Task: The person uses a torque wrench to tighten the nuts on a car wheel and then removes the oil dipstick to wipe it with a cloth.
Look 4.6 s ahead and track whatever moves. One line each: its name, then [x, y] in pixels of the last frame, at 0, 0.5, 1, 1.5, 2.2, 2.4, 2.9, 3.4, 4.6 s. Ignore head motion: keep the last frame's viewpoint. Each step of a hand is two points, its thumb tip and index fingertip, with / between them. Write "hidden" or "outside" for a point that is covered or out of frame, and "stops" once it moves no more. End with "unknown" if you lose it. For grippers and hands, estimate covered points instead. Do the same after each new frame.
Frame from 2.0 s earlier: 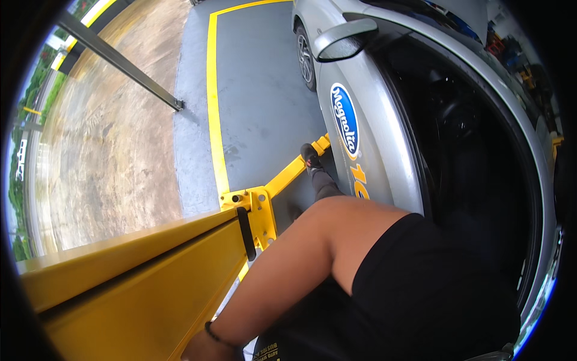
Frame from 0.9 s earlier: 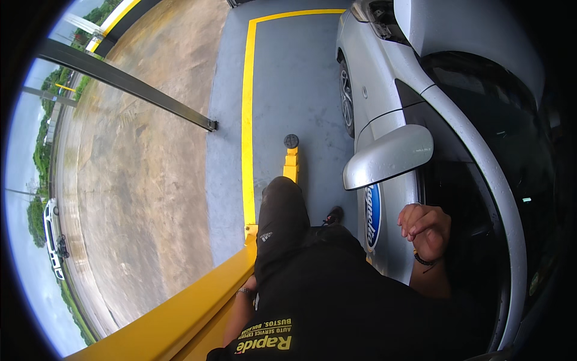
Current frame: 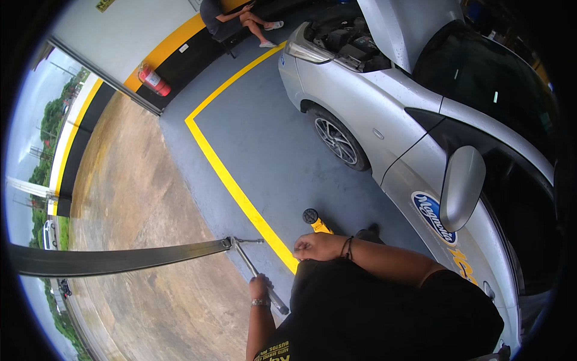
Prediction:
chrome torque wrench: [258, 276] [288, 165] [336, 180] [341, 179] [344, 182] [339, 179] [334, 168] [333, 171] [331, 173]
chrome socket with extension: [250, 241] [262, 127] [322, 156] [335, 157] [338, 157] [329, 155] [324, 143] stops
left hand: [263, 274]/[264, 277] [235, 150]/[252, 144] [318, 166]/[316, 171] [331, 166]/[329, 167] [335, 162]/[334, 165] [327, 162]/[328, 165] [325, 151]/[324, 153] [323, 153]/[323, 155] [324, 157]/[324, 159]
right hand: [295, 257]/[298, 248] [327, 191]/[331, 189] [359, 192]/[364, 192] [354, 193]/[362, 192] [362, 199]/[369, 202] [355, 189]/[363, 192] [345, 175]/[353, 177] [345, 181]/[353, 184] [341, 180]/[350, 183]

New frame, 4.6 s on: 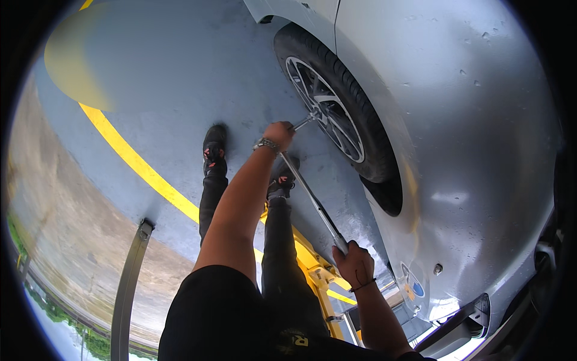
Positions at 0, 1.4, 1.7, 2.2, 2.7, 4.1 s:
chrome torque wrench: [312, 197] [245, 220] [109, 228] hidden hidden hidden
chrome socket with extension: [305, 122] [181, 184] [27, 238] hidden hidden hidden
left hand: [294, 129]/[291, 129] [184, 203]/[193, 197] unknown
right hand: [335, 247]/[347, 250] [293, 248]/[302, 239] [109, 237]/[115, 223] unknown

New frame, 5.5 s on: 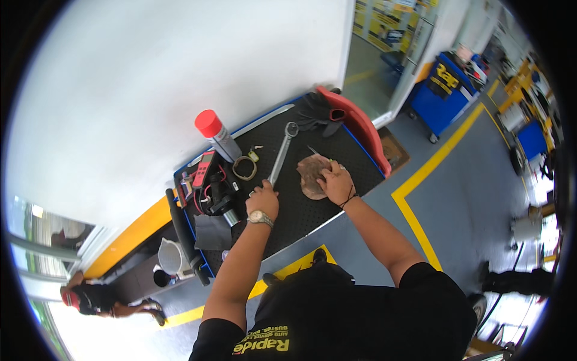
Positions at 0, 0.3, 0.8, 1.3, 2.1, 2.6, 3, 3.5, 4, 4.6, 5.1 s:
round black and brown cloth: [314, 175] [346, 151] [241, 320] outside outside outside outside hidden outside hidden outside
left hand: [273, 194]/[263, 186] [275, 203]/[262, 188] [267, 302]/[258, 293] outside outside outside outside unknown
right hand: [321, 177]/[323, 172] [344, 158]/[337, 149] [236, 296]/[224, 304] outside outside unknown

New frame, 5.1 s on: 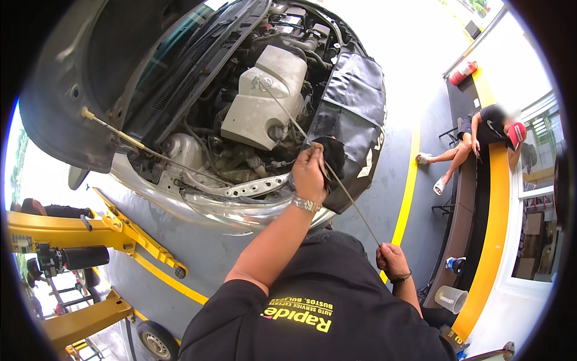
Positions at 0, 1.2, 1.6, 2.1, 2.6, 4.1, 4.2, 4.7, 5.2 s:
round black and brown cloth: [328, 160] [317, 137] [336, 149] [316, 138] [274, 133] [310, 135] [315, 150] [302, 182] [304, 159]
oil dipstick with yellow handle: [326, 164] [380, 147] [370, 159] [339, 155] [339, 147] [299, 98] [294, 113] [292, 116] [361, 79]
left hand: [315, 149]/[319, 147] [322, 144]/[322, 141] [326, 139]/[331, 136] [301, 132]/[305, 127] [252, 131]/[258, 129] [299, 124]/[300, 131] [298, 141]/[305, 149] [282, 182]/[288, 165] [285, 160]/[290, 146]
right hand: [384, 244]/[381, 257] [439, 205]/[438, 218] [440, 189]/[440, 202] [416, 176]/[420, 188] [449, 160]/[444, 163] [307, 86]/[313, 83] [297, 110]/[302, 106] [294, 115]/[299, 110] [432, 55]/[433, 56]

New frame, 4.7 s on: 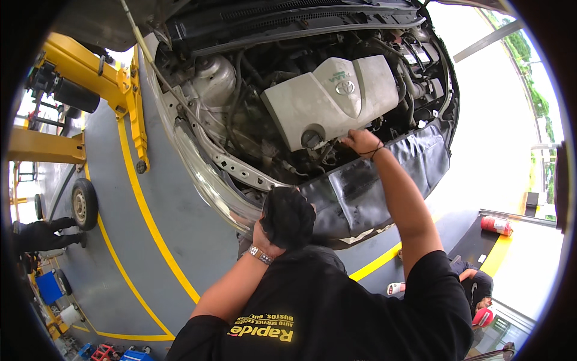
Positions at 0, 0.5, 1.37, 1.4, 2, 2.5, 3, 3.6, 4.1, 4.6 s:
round black and brown cloth: [288, 217] [312, 192] [310, 176] [308, 176] [279, 190] [262, 198] [280, 175] [313, 141] [329, 157] [355, 179]
oil dipstick with yellow handle: [341, 139] [432, 186] [378, 258] [377, 258] [373, 247] [336, 234] [329, 218] [337, 221] [382, 217] [384, 220]
left hand: [272, 199]/[291, 190] [296, 176]/[311, 170] [276, 163]/[309, 146] [272, 166]/[306, 146] [236, 189]/[265, 158] [222, 194]/[249, 161] [241, 153]/[284, 135] [299, 124]/[304, 128] [331, 156]/[325, 128] [363, 180]/[367, 168]
right hand: [343, 139]/[352, 139] [502, 246]/[502, 247] [450, 338]/[446, 340] [449, 337]/[446, 339] [456, 320]/[453, 321] [414, 296]/[402, 301] [384, 313]/[378, 313] [372, 312]/[368, 312] [407, 307]/[402, 308] [409, 288]/[405, 290]

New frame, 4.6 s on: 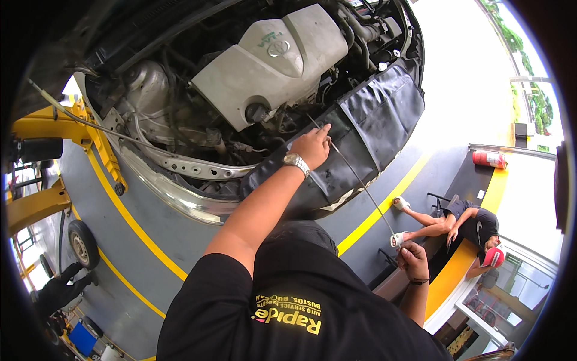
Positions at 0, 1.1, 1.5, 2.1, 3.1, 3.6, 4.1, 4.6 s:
round black and brown cloth: [317, 142] [314, 128] [295, 147] [270, 189] [268, 150] [216, 175] [194, 191] [177, 183]
oil dipstick with yellow handle: [360, 180] [376, 154] [306, 98] [297, 99] [424, 194] [366, 242] [365, 244] [368, 224]
left hand: [325, 141]/[328, 127] [320, 123]/[315, 111] [298, 138]/[291, 132] [252, 172]/[272, 167] [244, 139]/[262, 127] [163, 173]/[200, 138] [143, 192]/[176, 150] [127, 197]/[159, 145]
right hand: [404, 249]/[400, 252] [472, 254]/[449, 239] [325, 89]/[327, 97] [293, 100]/[300, 100] [515, 284]/[506, 287] [476, 329]/[471, 328] [478, 328]/[473, 328] [483, 311]/[480, 304]

